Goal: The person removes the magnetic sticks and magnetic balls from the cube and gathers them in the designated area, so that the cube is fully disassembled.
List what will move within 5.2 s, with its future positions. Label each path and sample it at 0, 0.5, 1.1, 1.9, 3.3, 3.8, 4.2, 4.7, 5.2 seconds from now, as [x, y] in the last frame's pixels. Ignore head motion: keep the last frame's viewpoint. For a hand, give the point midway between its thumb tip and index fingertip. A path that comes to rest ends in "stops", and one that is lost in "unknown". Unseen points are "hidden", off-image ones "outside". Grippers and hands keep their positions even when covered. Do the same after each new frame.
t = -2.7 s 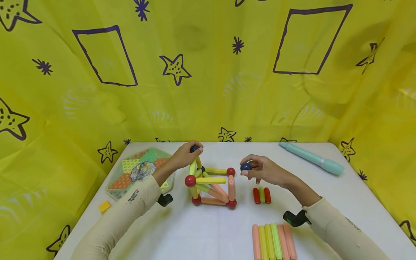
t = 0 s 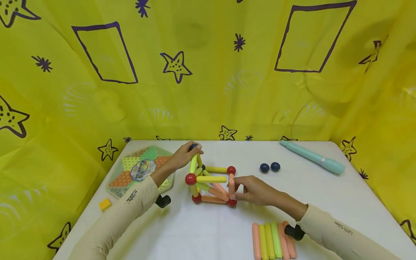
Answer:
magnetic stick cube frame: [213, 184] [213, 184] [213, 185] [213, 185] [213, 185] [213, 185] [211, 185] [203, 184] [203, 184]
long pink magnetic stick: [231, 189] [231, 190] [234, 186] [286, 205] [294, 239] [296, 248] stops
right hand: [235, 197] [233, 199] [237, 190] [284, 202] [290, 229] [272, 203] [216, 184] [200, 186] [200, 184]

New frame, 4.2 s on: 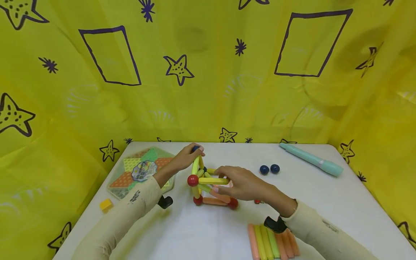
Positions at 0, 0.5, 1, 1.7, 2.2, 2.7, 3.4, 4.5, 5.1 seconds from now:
long yellow magnetic stick: [214, 181] [207, 181] [208, 180] [238, 185] [266, 191] [296, 213] [301, 230] [299, 235] [299, 235]
right hand: [217, 184] [201, 186] [201, 183] [230, 181] [265, 191] [293, 214] [298, 227] [267, 195] [213, 194]

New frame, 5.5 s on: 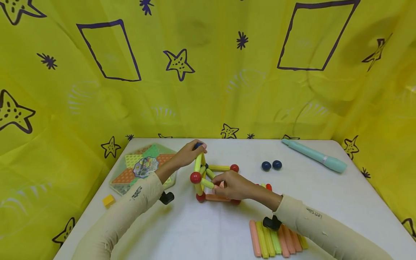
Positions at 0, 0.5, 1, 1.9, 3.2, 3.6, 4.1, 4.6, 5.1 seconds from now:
long pink magnetic stick: [220, 187] [222, 184] [231, 183] [238, 186] [264, 192] [294, 200] [317, 227] [308, 229] [306, 229]
right hand: [216, 191] [216, 189] [230, 187] [236, 199] [258, 187] [287, 194] [308, 217] [304, 220] [307, 222]

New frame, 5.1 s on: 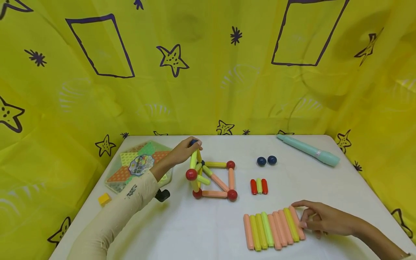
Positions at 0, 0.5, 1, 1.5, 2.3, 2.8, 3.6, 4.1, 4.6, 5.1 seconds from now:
magnetic stick cube frame: [212, 178] [212, 178] [206, 178] [203, 178] [205, 178] [212, 178] stops
short light green magnetic stick: [203, 180] [203, 180] [205, 180] [206, 179] [211, 177] [243, 172] [273, 184] stops
right hand: [301, 216] [274, 187] [212, 183] [202, 185] [209, 182] [241, 175] [272, 187] stops

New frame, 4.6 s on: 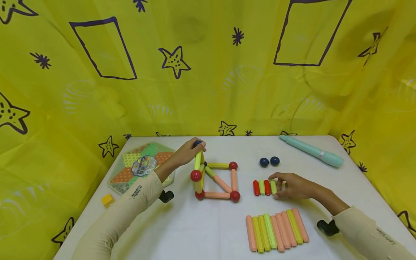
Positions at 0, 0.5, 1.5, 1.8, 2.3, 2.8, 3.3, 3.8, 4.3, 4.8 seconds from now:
magnetic stick cube frame: [214, 179] [214, 179] [214, 179] [212, 176] [207, 176] stops
short light green magnetic stick: [274, 187] [271, 186] [261, 184] stops
long yellow magnetic stick: [198, 186] [198, 186] [198, 186] [203, 188] [220, 187] [224, 182] stops
red magnetic ball: [196, 176] [196, 176] [196, 176] [200, 178] [220, 176] [225, 171] stops
left hand: [208, 144] [208, 144] [207, 143] [199, 145] [195, 165] [197, 177] [202, 176] stops
right hand: [275, 190] [275, 189] [236, 192] [238, 186] [234, 168] [224, 162] [226, 162] [228, 179] [226, 178] [227, 175]

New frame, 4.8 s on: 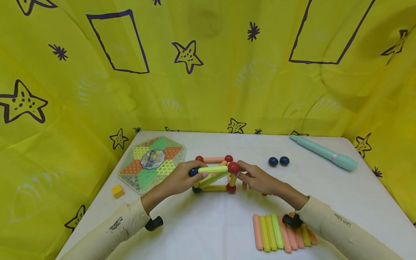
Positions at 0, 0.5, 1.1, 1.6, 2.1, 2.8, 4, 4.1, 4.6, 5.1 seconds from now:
long yellow magnetic stick: [233, 180] [236, 178] [235, 177] [252, 163] [288, 178] [318, 228] [320, 236] stops
right hand: [236, 173] [236, 185] [234, 179] [252, 163] [288, 177] [315, 216] [269, 177] [254, 172] [226, 172] [227, 172]

